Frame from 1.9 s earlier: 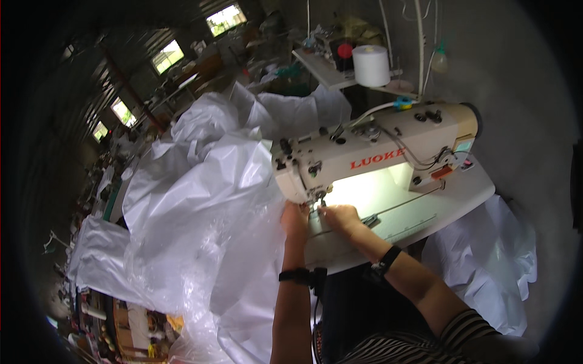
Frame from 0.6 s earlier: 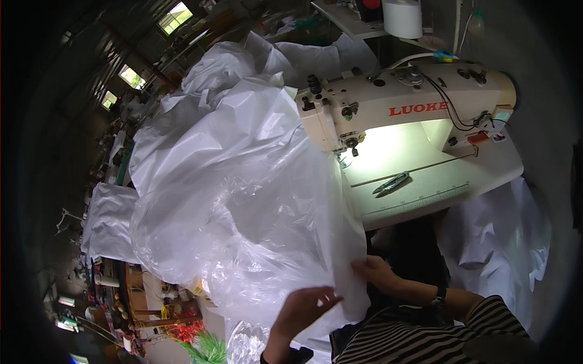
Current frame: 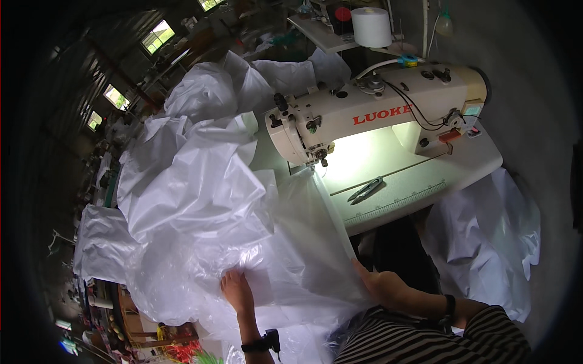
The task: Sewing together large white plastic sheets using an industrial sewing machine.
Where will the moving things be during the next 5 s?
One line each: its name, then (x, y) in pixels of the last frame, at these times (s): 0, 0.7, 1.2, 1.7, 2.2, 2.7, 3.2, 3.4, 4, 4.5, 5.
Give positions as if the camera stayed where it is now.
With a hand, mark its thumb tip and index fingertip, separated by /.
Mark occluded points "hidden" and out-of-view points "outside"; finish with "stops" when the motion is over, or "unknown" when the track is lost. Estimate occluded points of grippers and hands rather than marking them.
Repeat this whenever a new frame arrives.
large white plastic sheet with clear layer: (237, 237) (242, 232) (242, 234) (248, 238) (254, 239) (256, 242) (262, 243) stops
metal thread snips: (366, 190) (366, 190) (366, 190) (366, 190) (366, 190) (366, 190) (366, 190) (366, 190) (363, 191) (375, 237) (376, 237)
left hand: (241, 275)/(235, 273) (195, 234)/(192, 234) (217, 234)/(204, 226) (225, 238)/(216, 226) (323, 284)/(312, 269) (375, 309)/(375, 307) (377, 301)/(376, 289) (378, 302)/(374, 286) (388, 282)/(384, 264) stops
right hand: (369, 284)/(358, 260) (343, 256)/(339, 228) (345, 253)/(346, 229) (380, 310)/(368, 305) (376, 293)/(382, 256) (403, 311)/(398, 309) (386, 281)/(388, 274) (393, 282)/(394, 279) (372, 196)/(371, 192) (383, 241)/(386, 233) (385, 240)/(389, 234)

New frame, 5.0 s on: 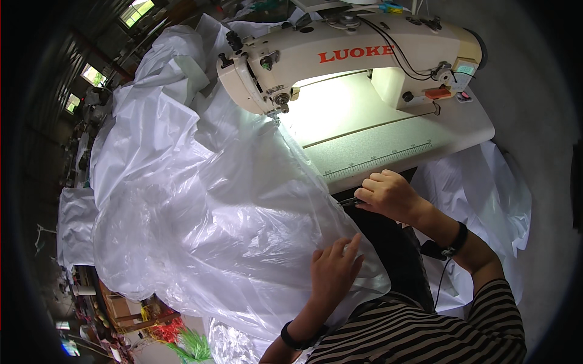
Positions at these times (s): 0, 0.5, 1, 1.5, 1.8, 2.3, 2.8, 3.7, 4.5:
large white plastic sheet with clear layer: (219, 205) (220, 203) (215, 205) (220, 208) (220, 212) (219, 211) (202, 196) (203, 183) (215, 197)
metal thread snips: (350, 201) (349, 161) (361, 134) stops
left hand: (361, 257)/(358, 236) (365, 249)/(363, 231) (327, 224)/(326, 208) (341, 269)/(322, 248) (372, 278)/(370, 276) (259, 229)/(245, 210) (215, 187)/(203, 173) (218, 206)/(209, 186) (305, 320)/(315, 318)
right hand: (361, 205)/(365, 198) (351, 171)/(359, 159) (336, 203)/(346, 201) (365, 245)/(367, 223) (368, 256)/(366, 234) (368, 258)/(359, 228) (319, 250)/(305, 218) (308, 199)/(314, 168) (357, 250)/(353, 234)

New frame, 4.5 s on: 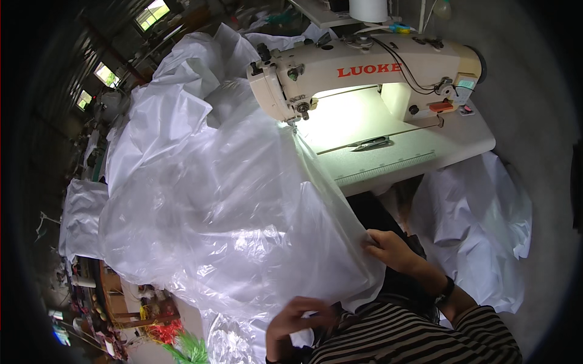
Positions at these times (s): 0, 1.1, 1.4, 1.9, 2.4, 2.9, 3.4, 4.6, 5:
large white plastic sheet with clear layer: (232, 196) (233, 201) (227, 199) (210, 196) (210, 199) (208, 192) (208, 189) stops
left hand: (314, 316)/(323, 316) (265, 294)/(277, 293) (185, 306)/(190, 293) (207, 281)/(207, 274) (158, 300)/(157, 291) (172, 263)/(170, 261) (217, 306)/(223, 295) (222, 224)/(216, 220) (240, 250)/(236, 251)
right hand: (365, 251)/(361, 237) (372, 243)/(367, 222) (351, 256)/(345, 230) (331, 248)/(324, 224) (326, 233)/(321, 208) (315, 200)/(312, 175) (330, 233)/(327, 204) (337, 237)/(334, 211) (335, 237)/(332, 211)

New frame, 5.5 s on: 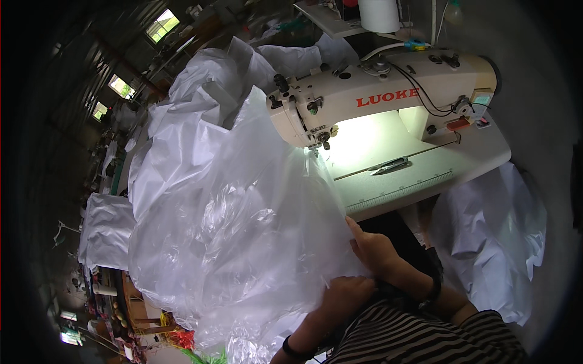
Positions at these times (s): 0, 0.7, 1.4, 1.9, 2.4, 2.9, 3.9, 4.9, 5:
large white plastic sheet with clear layer: (237, 209) (228, 202) (226, 200) (225, 199) (224, 200) (223, 202) (219, 204) stops
left hand: (363, 286)/(364, 281) (279, 213)/(264, 197) (316, 275)/(315, 271) (289, 237)/(281, 211) (346, 247)/(351, 230) (317, 254)/(316, 251) (334, 242)/(326, 215) (316, 200)/(315, 191) (314, 197)/(309, 186)
right hand: (351, 245)/(354, 215) (347, 233)/(338, 209) (333, 198)/(330, 181) (341, 202)/(337, 186) (343, 200)/(341, 181) (348, 219)/(342, 213) (345, 204)/(337, 196) (332, 199)/(337, 197) (330, 195)/(338, 195)

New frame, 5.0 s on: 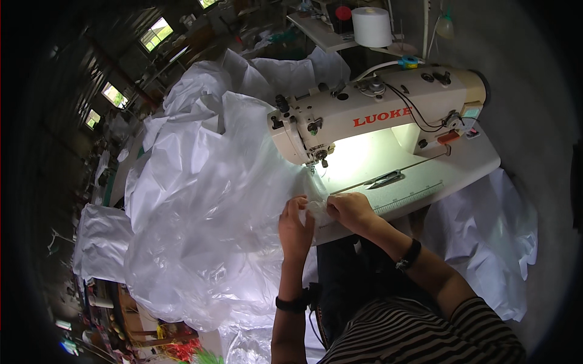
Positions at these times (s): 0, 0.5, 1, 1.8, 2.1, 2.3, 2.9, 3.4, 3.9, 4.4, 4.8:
left hand: (312, 211)/(307, 200) (320, 206)/(316, 202) (322, 213)/(322, 207) (321, 205)/(318, 207) (322, 202)/(318, 205) (318, 201)/(315, 202) (308, 195)/(309, 191) (303, 181)/(307, 175) (304, 178)/(307, 170) (232, 252)/(217, 234) (244, 265)/(228, 249)
right hand: (327, 208)/(334, 208) (337, 213)/(334, 207) (335, 209)/(336, 205) (329, 200)/(333, 200) (330, 201)/(332, 198) (336, 204)/(334, 201) (329, 196)/(324, 190) (326, 181)/(326, 179) (328, 178)/(326, 177) (314, 255)/(308, 256) (307, 277)/(301, 277)

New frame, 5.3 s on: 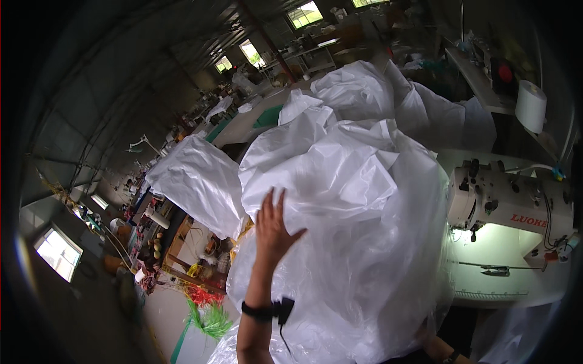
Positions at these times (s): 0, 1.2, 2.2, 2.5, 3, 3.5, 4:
large white plastic sheet with clear layer: (342, 246) (363, 285) (359, 294) (369, 300) (369, 294) (370, 294) (375, 298)
left hand: (304, 235)/(286, 202) (348, 267)/(346, 246) (314, 253)/(308, 238) (301, 242)/(298, 229) (361, 342)/(354, 344) (367, 350)/(361, 338) (381, 348)/(380, 355)
right hand: (396, 315)/(391, 315) outside (389, 360)/(388, 352) outside (406, 360)/(402, 351) (414, 358)/(413, 349) (425, 346)/(428, 331)

